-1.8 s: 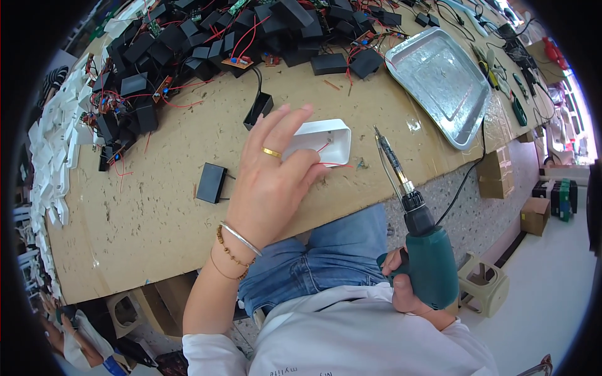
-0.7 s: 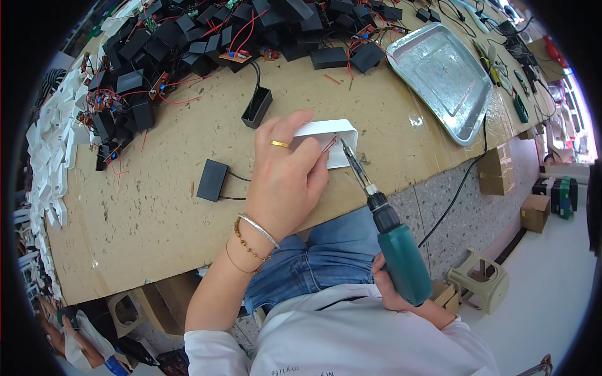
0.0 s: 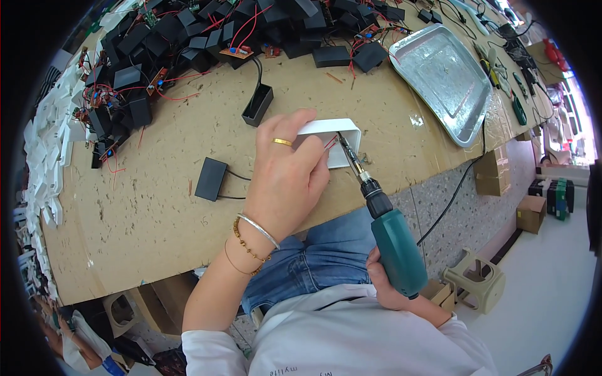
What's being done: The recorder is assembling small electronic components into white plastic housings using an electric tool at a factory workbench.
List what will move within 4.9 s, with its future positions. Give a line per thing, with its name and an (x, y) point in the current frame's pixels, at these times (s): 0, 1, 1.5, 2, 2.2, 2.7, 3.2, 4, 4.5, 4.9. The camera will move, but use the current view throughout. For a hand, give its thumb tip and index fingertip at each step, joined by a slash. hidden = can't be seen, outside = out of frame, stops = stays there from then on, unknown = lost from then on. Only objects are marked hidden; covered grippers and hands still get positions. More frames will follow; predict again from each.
green soldering gun: (396, 243) (399, 238) (402, 239) (401, 240) (401, 241) (426, 265) (421, 263) (402, 244) stops
right hand: (360, 268)/(376, 242) (360, 268)/(367, 254) (362, 268)/(368, 255) (361, 270)/(368, 258) (362, 268)/(368, 256) (380, 280)/(385, 269) (379, 279)/(382, 267) (362, 270)/(374, 250) (362, 270)/(375, 247) (362, 270)/(376, 246)

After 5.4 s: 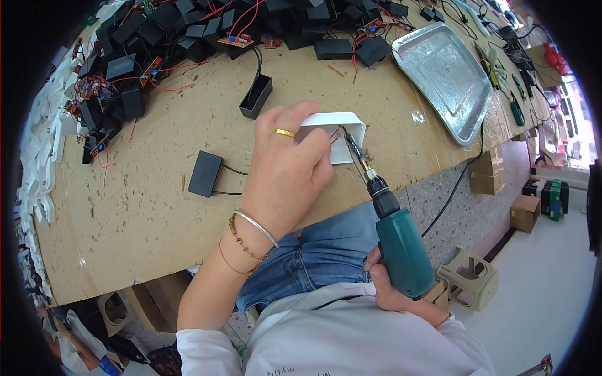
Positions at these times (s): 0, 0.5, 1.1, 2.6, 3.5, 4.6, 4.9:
green soldering gun: (402, 243) (401, 243) (401, 242) (478, 239) (490, 194) (471, 101) (465, 98)
white plastic housing: (331, 137) (332, 137) (332, 138) (326, 138) (146, 262) hidden hidden
black box module with red wires: (205, 173) (205, 173) (205, 173) (207, 174) (156, 294) hidden hidden
right hand: (361, 268)/(367, 256) (362, 267)/(368, 257) (362, 266)/(369, 254) (439, 255)/(451, 213) (458, 199)/(461, 175) (467, 115)/(481, 113) (462, 111)/(476, 109)

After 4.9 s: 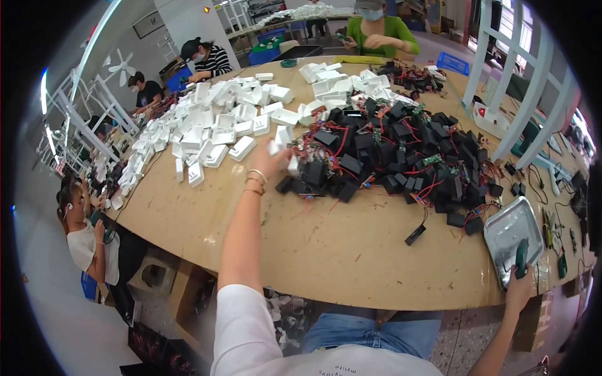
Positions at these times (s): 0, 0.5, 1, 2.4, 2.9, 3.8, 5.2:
green soldering gun: (521, 258) (528, 258) (510, 277) (483, 297) (490, 283) (492, 278) (482, 285)
white plastic housing: (280, 141) (354, 236) (418, 251) stops
black box module with red wires: (415, 235) (415, 235) (415, 235) hidden (392, 269) (395, 273) (393, 276)
left hand: (284, 150)/(270, 139) (325, 240)/(328, 224) (433, 209)/(426, 186) (420, 263)/(420, 260) (436, 295)/(436, 295) (429, 299)/(431, 294) (420, 305)/(420, 302)
right hand: (516, 267)/(527, 265) (515, 267)/(524, 266) (493, 284)/(498, 286) (451, 302)/(465, 292) (452, 293)/(463, 275) (452, 295)/(466, 273) (435, 296)/(455, 271)

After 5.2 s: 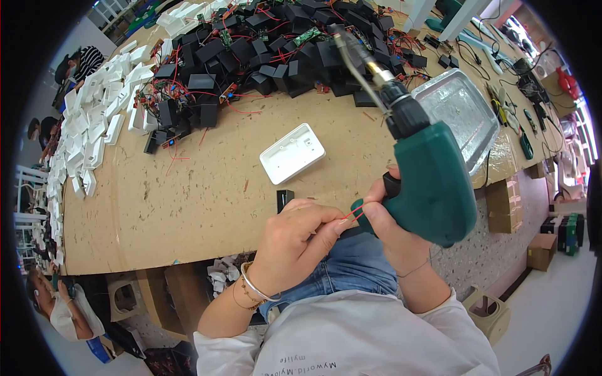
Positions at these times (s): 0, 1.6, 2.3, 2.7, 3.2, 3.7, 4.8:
green soldering gun: (431, 179) (440, 199) (447, 232) (433, 259) (409, 240) (414, 230) (418, 227)
white plastic housing: (293, 154) (333, 151) (341, 156) stops
black box module with red wires: (285, 200) (273, 198) stops
left hand: (342, 229)/(342, 224) (334, 170)/(326, 171) (332, 174)/(326, 175) (333, 174)/(330, 171) stops
right hand: (361, 210)/(380, 166) (385, 219)/(403, 182) (410, 251)/(409, 238) (396, 272)/(403, 251) (378, 269)/(391, 238) (388, 260)/(392, 239) (401, 256)/(395, 236)

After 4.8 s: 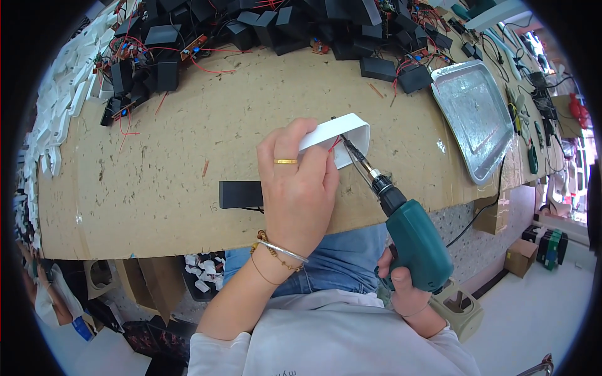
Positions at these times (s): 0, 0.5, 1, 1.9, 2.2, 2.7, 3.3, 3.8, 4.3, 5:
green soldering gun: (418, 240) (417, 241) (421, 247) (425, 258) (421, 259) (417, 255) (415, 240) stops
left hand: (322, 159)/(323, 157) (321, 160)/(323, 159) (322, 159)/(322, 158) (329, 156)/(326, 150) (333, 152)/(325, 151) (332, 154)/(328, 151) (333, 151)/(327, 152) (334, 150)/(327, 154) (331, 151)/(326, 154) (335, 152)/(331, 147)
right hand: (394, 276)/(387, 242) (389, 276)/(391, 239) (402, 285)/(392, 238) (392, 291)/(395, 254) (390, 288)/(393, 254) (382, 287)/(392, 251) (381, 271)/(383, 250) stops

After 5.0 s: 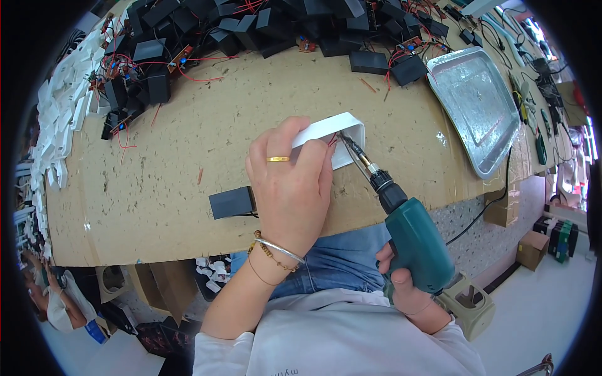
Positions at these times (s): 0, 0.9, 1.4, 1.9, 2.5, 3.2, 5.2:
right hand: (382, 276)/(385, 246) (386, 279)/(393, 244) (386, 276)/(390, 245) (387, 278)/(392, 245) (387, 280)/(393, 245) (387, 282)/(397, 241) (382, 279)/(391, 241)

